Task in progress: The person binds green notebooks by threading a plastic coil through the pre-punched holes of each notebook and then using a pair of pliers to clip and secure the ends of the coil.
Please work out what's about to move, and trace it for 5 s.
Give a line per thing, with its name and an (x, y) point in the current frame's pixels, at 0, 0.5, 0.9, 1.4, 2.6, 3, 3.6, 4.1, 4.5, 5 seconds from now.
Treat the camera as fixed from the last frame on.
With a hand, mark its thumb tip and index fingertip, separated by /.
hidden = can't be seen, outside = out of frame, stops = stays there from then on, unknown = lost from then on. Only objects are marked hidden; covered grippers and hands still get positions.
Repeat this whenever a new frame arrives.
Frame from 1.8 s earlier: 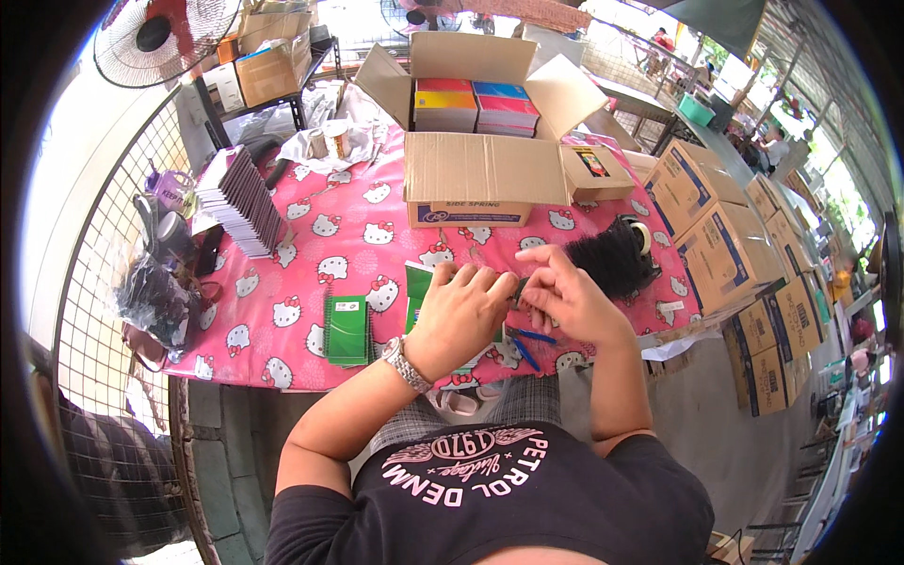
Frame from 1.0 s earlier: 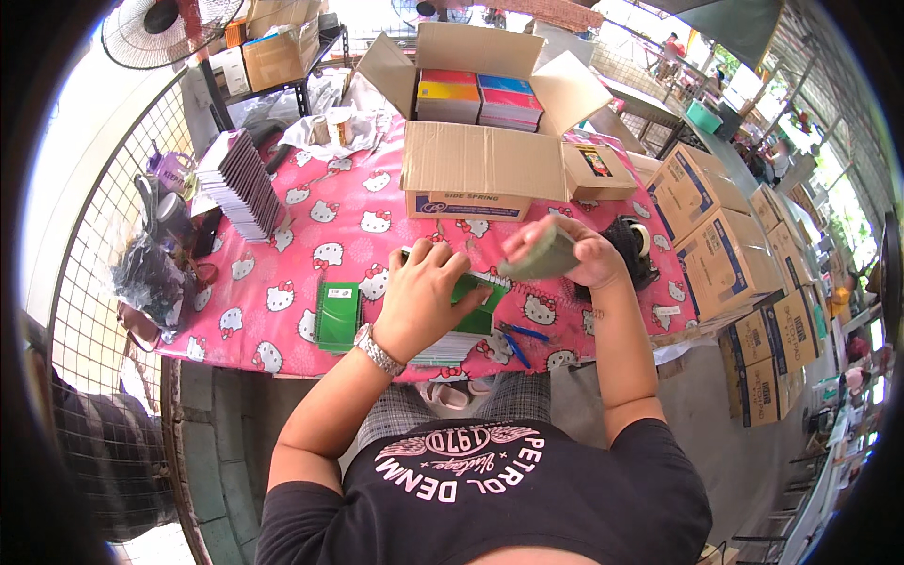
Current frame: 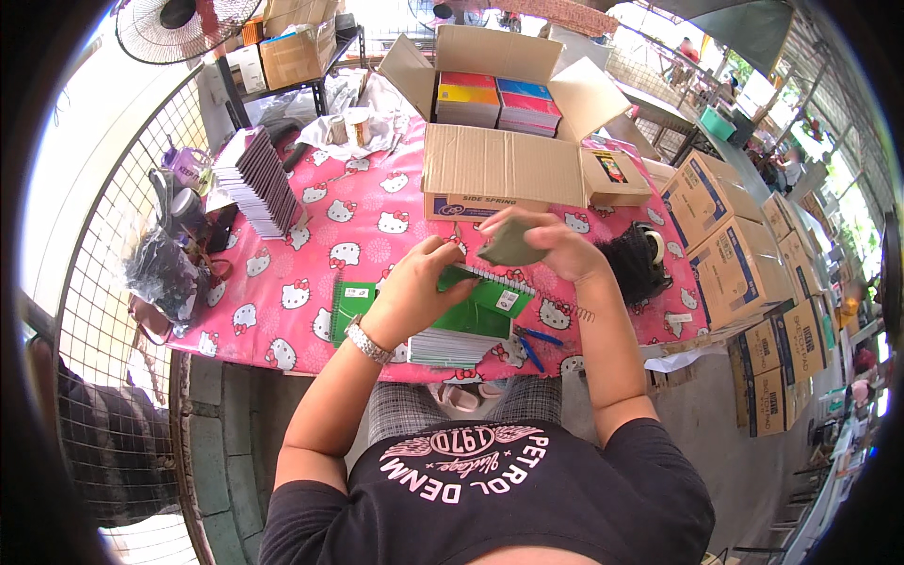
green notebook: (483, 292) (481, 290) (487, 264) (470, 256) (466, 257) (472, 266) (472, 273) (474, 268) (460, 218) (354, 322)
dark green rubber pad: (513, 243) (498, 255) (529, 287) stops
black plastic coil: (534, 292) (493, 276) (498, 244) (464, 248) (465, 249) (472, 262) (471, 271) (478, 264) (496, 208) (375, 318)
left hand: (469, 283)/(461, 260) (466, 280)/(458, 257) (454, 261)/(448, 249) (459, 262)/(444, 254) (449, 266)/(446, 252) (450, 277)/(451, 264) (454, 285)/(458, 267) (457, 279)/(458, 262) (439, 258)/(443, 239) (362, 287)/(366, 279)
right hand: (517, 263)/(488, 255) (522, 257)/(489, 252) (537, 267)/(548, 253) (471, 258)/(474, 238) (465, 256)/(467, 246) (467, 263)/(473, 258) (473, 270)/(477, 268) (474, 266)/(480, 262) (452, 261)/(451, 256) (574, 278)/(581, 276)

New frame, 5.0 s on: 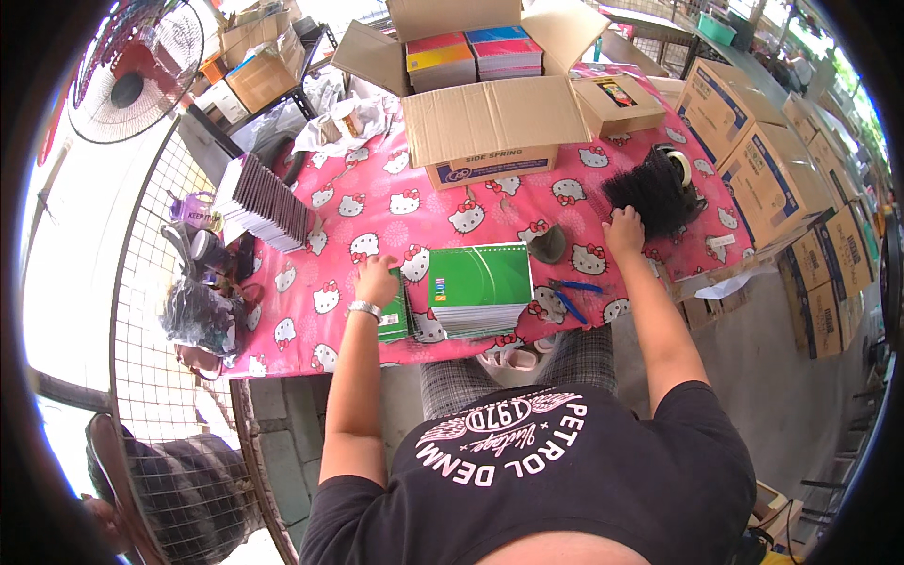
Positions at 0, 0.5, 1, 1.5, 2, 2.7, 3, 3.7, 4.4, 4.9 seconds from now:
green notebook: (390, 311) (438, 310) stops
stack of unbound green notebooks: (480, 280) (480, 280) (478, 276) (472, 271) (468, 268) (468, 263) (468, 263) (472, 265) (471, 266) (470, 237)
black plastic coil: (407, 304) (441, 312) (441, 312) hidden hidden hidden hidden hidden hidden hidden
left hand: (390, 274)/(394, 265) (456, 230)/(464, 209) (480, 245)/(473, 250) (472, 237)/(469, 232) (462, 231)/(460, 222) (456, 223)/(455, 213) (454, 222)/(453, 214) (461, 226)/(462, 215) (454, 223)/(454, 211) (408, 238)/(422, 221)
right hand: (605, 219)/(613, 215) (616, 214)/(619, 203) (514, 308)/(508, 222) (509, 298)/(495, 221) (509, 305)/(501, 214) (512, 292)/(502, 196) (515, 309)/(495, 211) (512, 304)/(498, 200) (510, 290)/(518, 199) (489, 239)/(510, 207)

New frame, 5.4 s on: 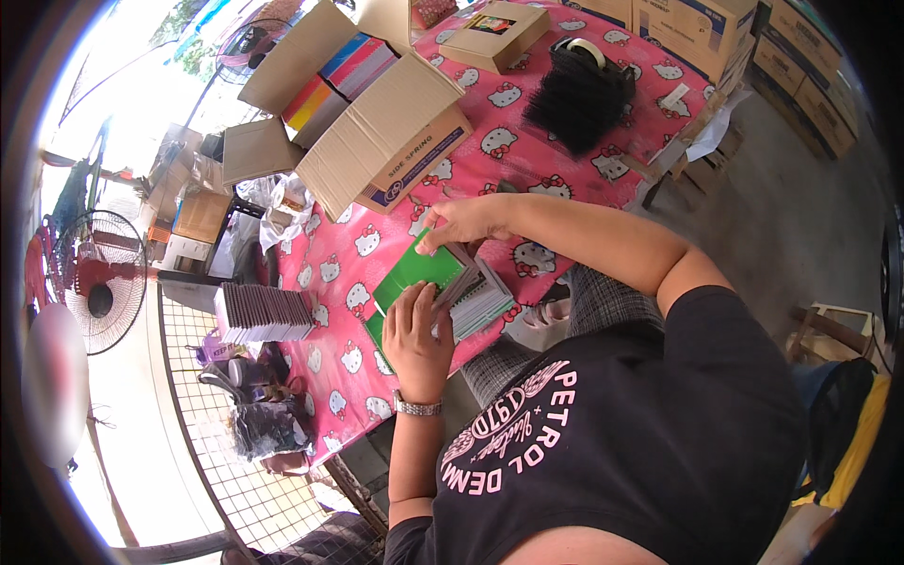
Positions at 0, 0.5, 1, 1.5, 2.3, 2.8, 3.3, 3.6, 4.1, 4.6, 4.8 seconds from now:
green notebook: hidden (462, 256) (458, 257) (473, 126) (396, 260) (424, 277) (429, 270) (397, 277) (423, 263) (431, 273) (408, 278)
green notebook: (415, 278) (402, 269) (402, 265) (437, 265) (442, 271) stops
dark green rubber pad: (506, 188) (506, 188) (506, 188) (506, 188) (506, 188) (506, 188) hidden hidden hidden (500, 212) (427, 188)
black plastic coil: hidden hidden hidden hidden hidden (486, 151) (441, 242) (438, 223) (428, 251) (476, 232) (466, 243)
left hand: (443, 313)/(431, 287) (427, 309)/(413, 278) (423, 309)/(409, 282) (454, 309)/(454, 274) (364, 288)/(371, 262) (452, 260)/(408, 257) (448, 251)/(422, 252) (445, 246)/(416, 246) (433, 265)/(415, 244) (427, 269)/(408, 260) (423, 269)/(398, 262)
right hand: (423, 250)/(427, 235) (446, 233)/(428, 230) (455, 231)/(439, 230) (496, 119)/(480, 97) (461, 161)/(463, 145) (496, 163)/(480, 145) (457, 238)/(436, 233) (446, 228)/(431, 223) (448, 254)/(419, 229) (487, 216)/(491, 199) (429, 200)/(410, 203)

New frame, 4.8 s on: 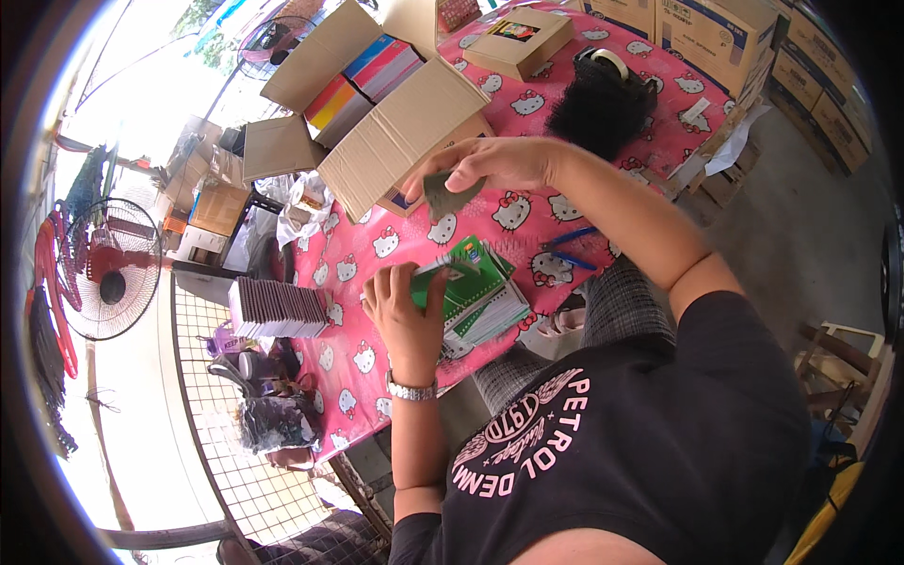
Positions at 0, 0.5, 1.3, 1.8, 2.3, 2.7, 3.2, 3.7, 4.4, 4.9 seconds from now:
green notebook: (428, 282) (444, 277) (444, 276) (430, 259) (397, 268) (359, 269) (407, 337) (403, 330) stops
green notebook: (469, 274) (469, 274) (469, 274) (469, 274) (469, 274) (469, 274) (469, 274) (455, 267) (465, 252) (464, 241)
dark green rubber pad: (451, 194) (444, 228) (413, 233) (489, 214) (532, 204) stops
black plastic coil: (487, 250) (469, 244) (440, 255) (416, 234) (393, 265) (351, 225) (390, 344) (387, 341) hidden hidden
black plastic coil: hidden hidden hidden hidden hidden hidden hidden (550, 144) (518, 141) (511, 139)
left hand: (443, 274)/(418, 266) (423, 276)/(403, 269) (414, 278)/(395, 266) (398, 273)/(391, 270) (398, 275)/(392, 265) (365, 289)/(352, 273) (404, 362)/(394, 369) (471, 308)/(469, 287) (445, 280)/(421, 270) (455, 262)/(437, 269)
right hand: (452, 206)/(432, 207) (446, 243)/(426, 236) (410, 247)/(393, 252) (471, 196)/(476, 151) (405, 261)/(406, 248) (376, 288)/(381, 280) (545, 145)/(548, 141) (551, 152)/(543, 148) (515, 143)/(504, 142) (508, 139)/(496, 141)

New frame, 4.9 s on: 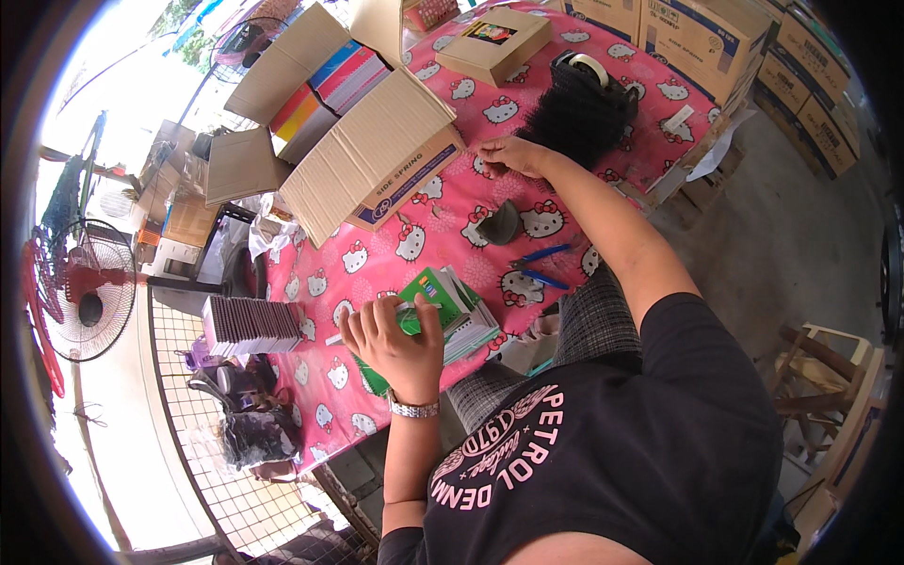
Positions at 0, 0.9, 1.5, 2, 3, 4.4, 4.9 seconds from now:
black plastic coil: (480, 151) (463, 151) (459, 153) hidden hidden hidden hidden
left hand: (416, 295)/(398, 303) (415, 316)/(396, 294) (414, 315)/(397, 292) (408, 316)/(392, 294) (388, 287)/(369, 281) (393, 276)/(377, 272) (395, 275)/(380, 272)
right hand: (476, 152)/(465, 153) (465, 158)/(449, 150) (459, 158)/(443, 152) (452, 160)/(435, 155) (389, 273)/(375, 249) (408, 265)/(401, 249) (407, 260)/(401, 246)

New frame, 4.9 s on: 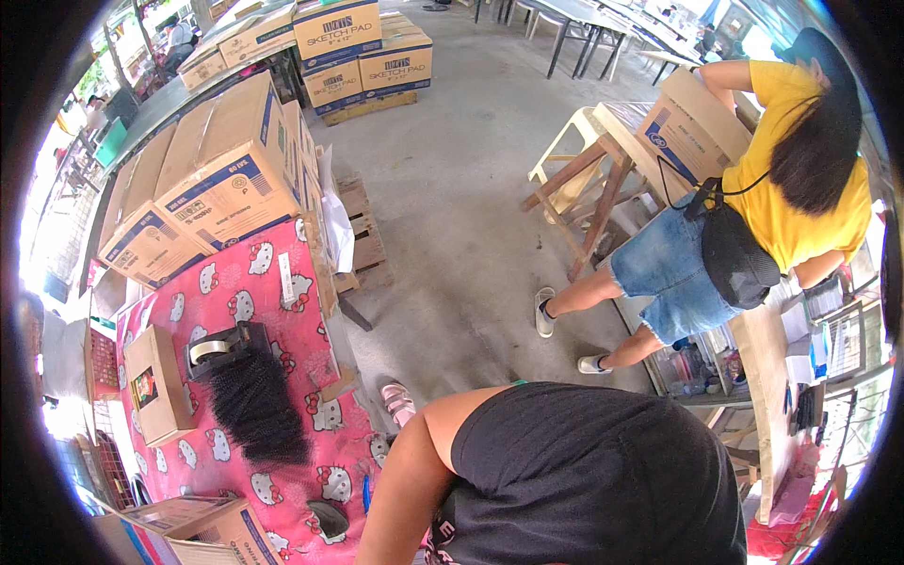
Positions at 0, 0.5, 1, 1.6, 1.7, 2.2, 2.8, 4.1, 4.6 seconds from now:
dark green rubber pad: (329, 520) (329, 520) outside outside outside outside outside (343, 554) (343, 554)
right hand: outside outside (343, 525)/(313, 517) outside outside outside outside outside (271, 484)/(265, 472)

